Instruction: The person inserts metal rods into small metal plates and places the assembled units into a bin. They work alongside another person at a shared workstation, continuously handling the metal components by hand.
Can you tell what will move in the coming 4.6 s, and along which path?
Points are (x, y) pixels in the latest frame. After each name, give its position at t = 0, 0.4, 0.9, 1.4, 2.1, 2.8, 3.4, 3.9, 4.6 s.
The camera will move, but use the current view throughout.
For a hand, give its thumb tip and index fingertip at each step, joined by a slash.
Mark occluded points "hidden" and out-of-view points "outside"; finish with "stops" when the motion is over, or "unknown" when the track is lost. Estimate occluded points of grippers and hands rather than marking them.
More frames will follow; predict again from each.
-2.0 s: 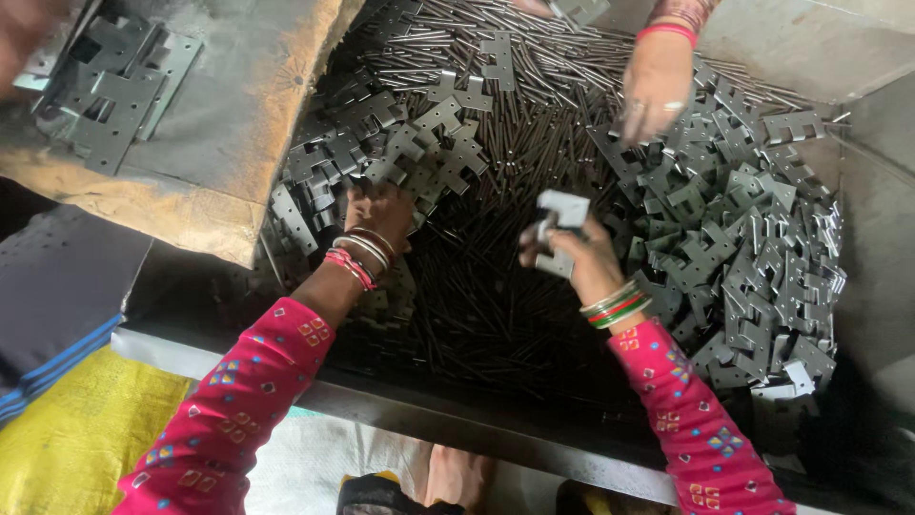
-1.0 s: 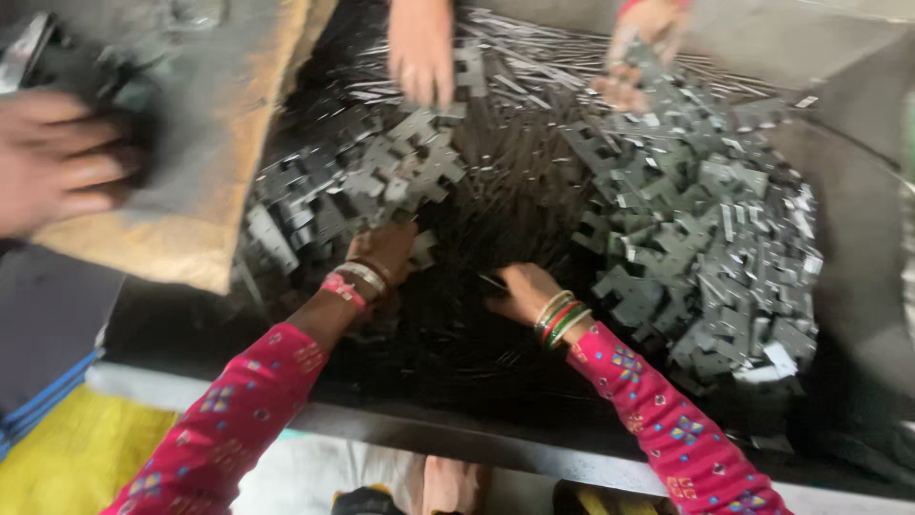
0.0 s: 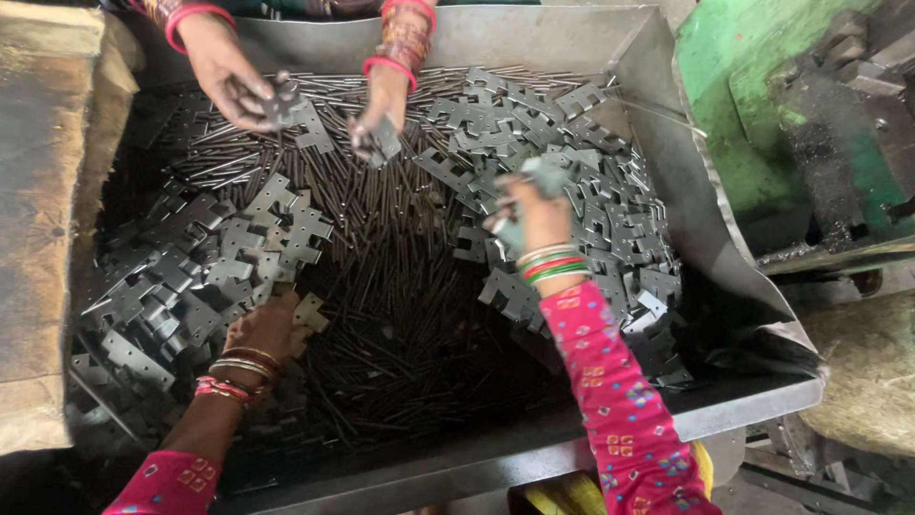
metal hinge plate: (526, 203) (393, 338) (410, 286) (383, 287) outside outside outside outside hidden
metal hinge plate: (307, 313) (308, 313) (302, 295) (357, 307) outside outside outside outside hidden
thin metal rod: (415, 274) (389, 280) (355, 288) hidden hidden hidden hidden hidden hidden
metal hinge plate: hidden hidden hidden hidden (487, 280) (515, 216) (393, 338) (425, 281) (150, 217)
metal hinge plate: hidden hidden hidden hidden hidden (296, 248) (304, 273) (349, 288) (152, 232)
left hand: (309, 332)/(289, 309) (307, 329)/(289, 309) (298, 288)/(296, 275) (372, 313)/(355, 281) outside (276, 294)/(278, 273) (296, 291)/(283, 266) (352, 290)/(358, 277) (151, 302)/(121, 259)
right hand: (517, 185)/(509, 186) (405, 355)/(403, 344) (393, 311)/(387, 306) (366, 282)/(368, 304) (488, 265)/(489, 266) (508, 205)/(492, 197) (409, 354)/(412, 338) (412, 274)/(400, 278) (505, 253)/(521, 234)

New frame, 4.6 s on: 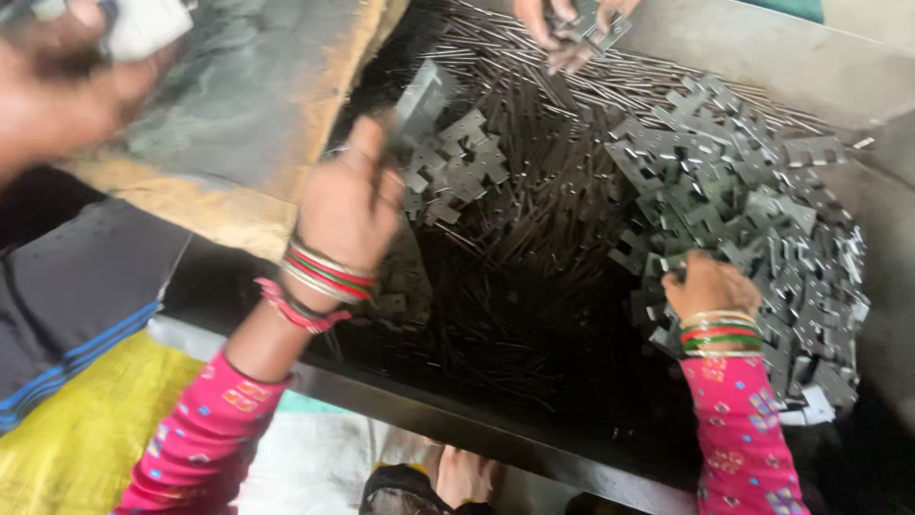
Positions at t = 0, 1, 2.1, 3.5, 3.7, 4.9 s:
metal hinge plate: hidden (582, 305) (531, 271) (527, 257) (508, 210) (214, 90)
metal hinge plate: hidden hidden (462, 200) (506, 244) (493, 213) (180, 89)
left hand: (385, 176)/(384, 130) (417, 244)/(424, 241) (441, 204)/(443, 178) (499, 261)/(500, 237) (482, 236)/(493, 199) (412, 201)/(423, 182)
right hand: (664, 273)/(689, 262) (598, 295)/(593, 268) (549, 290)/(544, 270) (529, 269)/(539, 256) (576, 253)/(593, 234) (607, 215)/(595, 215)

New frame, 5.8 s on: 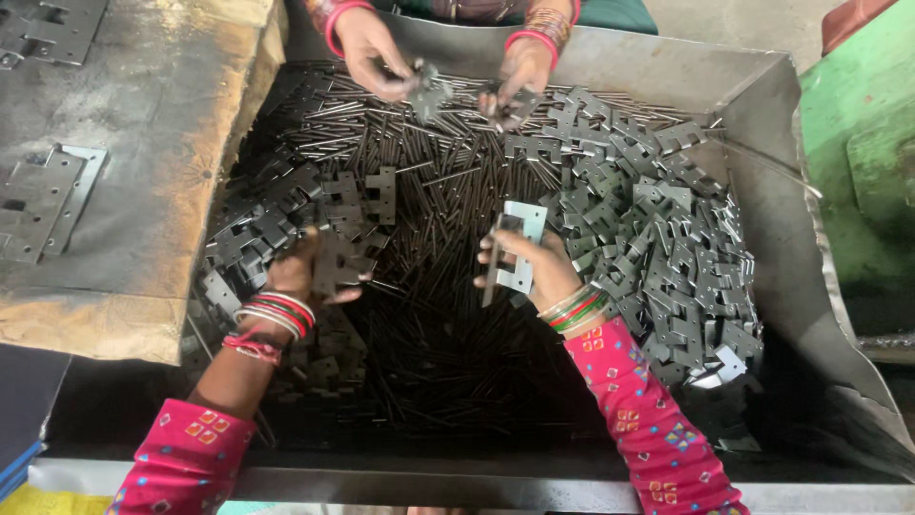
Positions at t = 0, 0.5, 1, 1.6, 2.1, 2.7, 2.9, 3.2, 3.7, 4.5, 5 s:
metal hinge plate: (519, 246) (453, 279) (402, 240) (58, 208) stops
metal hinge plate: (340, 262) (422, 277) (388, 250) (20, 216) stops
metal hinge plate: hidden hidden hidden (505, 271) (504, 275) (501, 250) (483, 273) (546, 237) (441, 282) (423, 265) (164, 128)
metal hinge plate: hidden hidden hidden hidden hidden hidden hidden (351, 243) (430, 294) (414, 276) (141, 131)
metal hinge plate: hidden hidden hidden hidden hidden hidden hidden hidden hidden (502, 251) (524, 268)
left hand: (315, 231)/(344, 235) (412, 307)/(408, 277) (380, 272)/(377, 241) outside (344, 263)/(347, 260) (319, 257)/(323, 239) (311, 259)/(323, 238) (338, 230)/(325, 223) (443, 295)/(434, 279) (412, 287)/(415, 260) (183, 184)/(148, 150)
right hand: (500, 239)/(489, 241) (459, 276)/(447, 278) (559, 240)/(586, 237) (511, 283)/(525, 261) (509, 276)/(514, 261) (492, 252)/(498, 253) (474, 278)/(484, 273) (531, 221)/(528, 224) (447, 270)/(435, 278) (528, 228)/(519, 235) (533, 221)/(534, 230)

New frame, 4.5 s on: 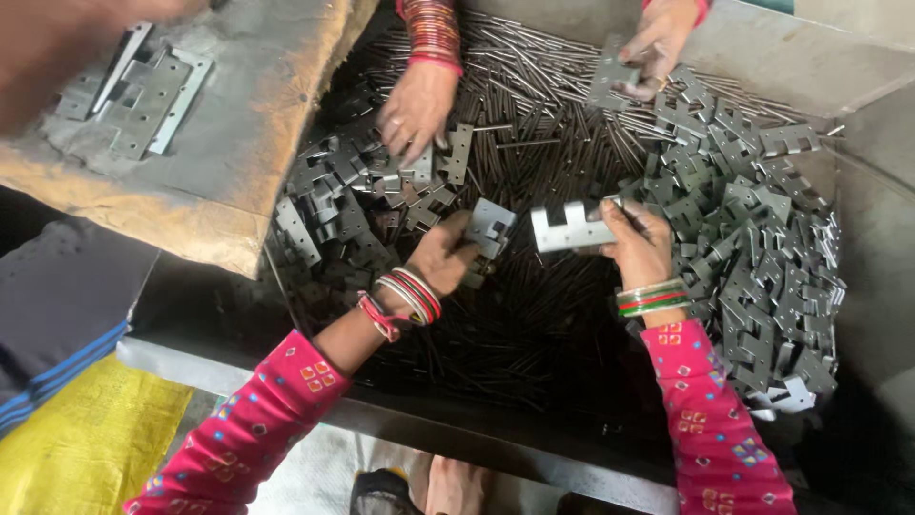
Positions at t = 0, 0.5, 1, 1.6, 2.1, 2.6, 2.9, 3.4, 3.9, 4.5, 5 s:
metal hinge plate: (495, 226) (275, 36) (203, 98) (203, 98) (203, 98) (203, 98) hidden hidden hidden hidden hidden
metal hinge plate: (483, 236) (253, 36) (174, 101) (174, 101) (174, 101) (174, 101) hidden hidden hidden hidden hidden
metal hinge plate: (575, 227) (595, 249) (600, 256) (500, 274) (486, 302) (472, 304) (500, 269) (542, 245) (505, 251) (508, 211) (201, 68)
metal hinge plate: hidden hidden hidden (423, 180) (439, 215) (450, 207) (449, 202) (526, 238) (503, 252) (492, 223) (168, 72)
thin metal rod: hidden hidden hidden hidden hidden hidden hidden hidden hidden (659, 239) (605, 247)
left hand: (477, 247)/(485, 221) (281, 100)/(253, 59) (379, 184)/(386, 156) (406, 202)/(411, 188) (446, 187)/(442, 187) (444, 210)/(443, 192) (435, 184)/(441, 176) (530, 266)/(523, 224) (491, 263)/(492, 235) (482, 236)/(485, 203) (176, 111)/(155, 68)
right hand: (609, 208)/(597, 215) (618, 202)/(616, 211) (619, 209)/(610, 217) (506, 288)/(519, 272) (485, 312)/(497, 303) (477, 337)/(477, 315) (495, 292)/(498, 278) (535, 229)/(518, 236) (643, 245)/(669, 240) (643, 247)/(665, 237) (616, 237)/(624, 225)

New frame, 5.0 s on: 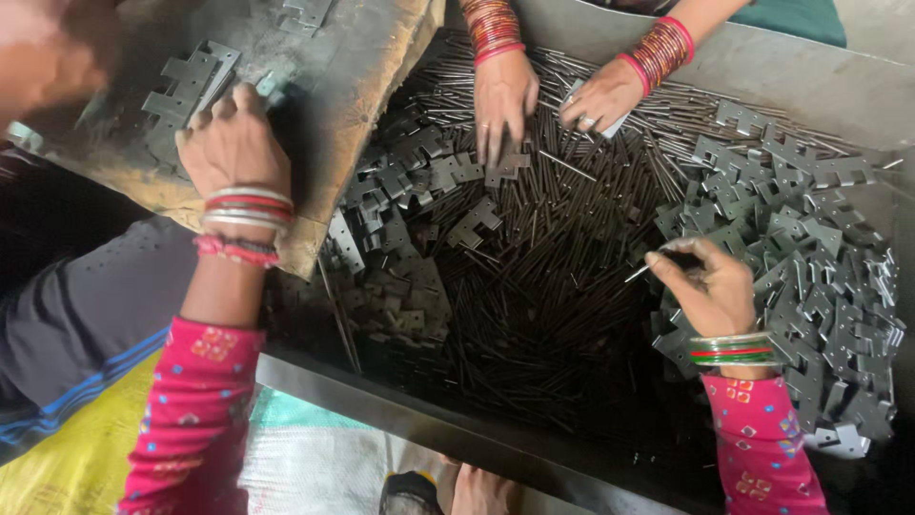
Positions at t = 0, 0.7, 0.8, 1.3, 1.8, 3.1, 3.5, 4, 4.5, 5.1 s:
metal hinge plate: (279, 89) (278, 114) (278, 114) (278, 114) (278, 114) hidden hidden hidden hidden hidden
metal hinge plate: (260, 92) (260, 119) (260, 119) (260, 119) (260, 119) hidden hidden hidden hidden hidden
metal hinge plate: hidden (651, 262) (637, 288) (556, 349) (610, 278) (598, 270) (548, 251) (419, 89) (256, 115) (256, 115)
metal hinge plate: hidden (487, 213) (489, 220) (518, 258) (519, 254) (572, 274) (537, 251) (406, 97) (226, 123) (226, 123)
metal hinge plate: hidden hidden hidden hidden hidden hidden hidden (675, 258) (650, 250) (606, 272)
left hand: (253, 125)/(240, 88) (482, 237)/(477, 198) (484, 247)/(471, 217) (509, 277)/(505, 249) (514, 271)/(513, 248) (582, 298)/(568, 262) (536, 260)/(540, 243) (373, 151)/(377, 127) (416, 192)/(416, 173) (416, 226)/(416, 219)
right hand: (655, 260)/(664, 249) (716, 240)/(673, 238) (664, 241)/(629, 247) (541, 339)/(553, 307) (648, 251)/(634, 250) (604, 253)/(583, 256) (668, 296)/(691, 277) (701, 252)/(713, 252) (706, 249)/(701, 246) (581, 283)/(595, 272)

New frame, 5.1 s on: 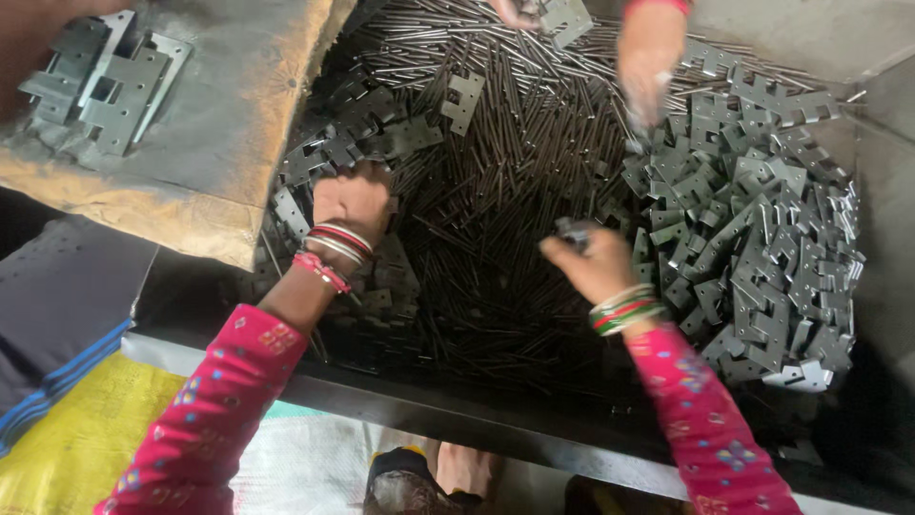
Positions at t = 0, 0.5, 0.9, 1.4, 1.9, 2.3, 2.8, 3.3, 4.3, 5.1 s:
metal hinge plate: (575, 233) (520, 269) (494, 315) (517, 279) (615, 242) (557, 250) (547, 250) (579, 248) (230, 48) (194, 71)
metal hinge plate: hidden (444, 190) (463, 218) (444, 178) (454, 192) (456, 188) (453, 200) (446, 167) (213, 49) (156, 72)
left hand: (374, 201)/(373, 193) (421, 216)/(439, 191) (453, 228)/(454, 223) (402, 176)/(403, 153) (448, 222)/(425, 217) (426, 204)/(426, 208) (444, 208)/(446, 196) (446, 158)/(444, 139) (184, 47)/outside (331, 272)/(321, 256)
right hand: (550, 247)/(564, 234) (530, 281)/(526, 263) (504, 334)/(505, 309) (517, 294)/(523, 283) (607, 213)/(593, 217) (542, 267)/(538, 259) (534, 262)/(540, 262) (567, 236)/(557, 231) (533, 247)/(523, 248) (505, 295)/(508, 283)

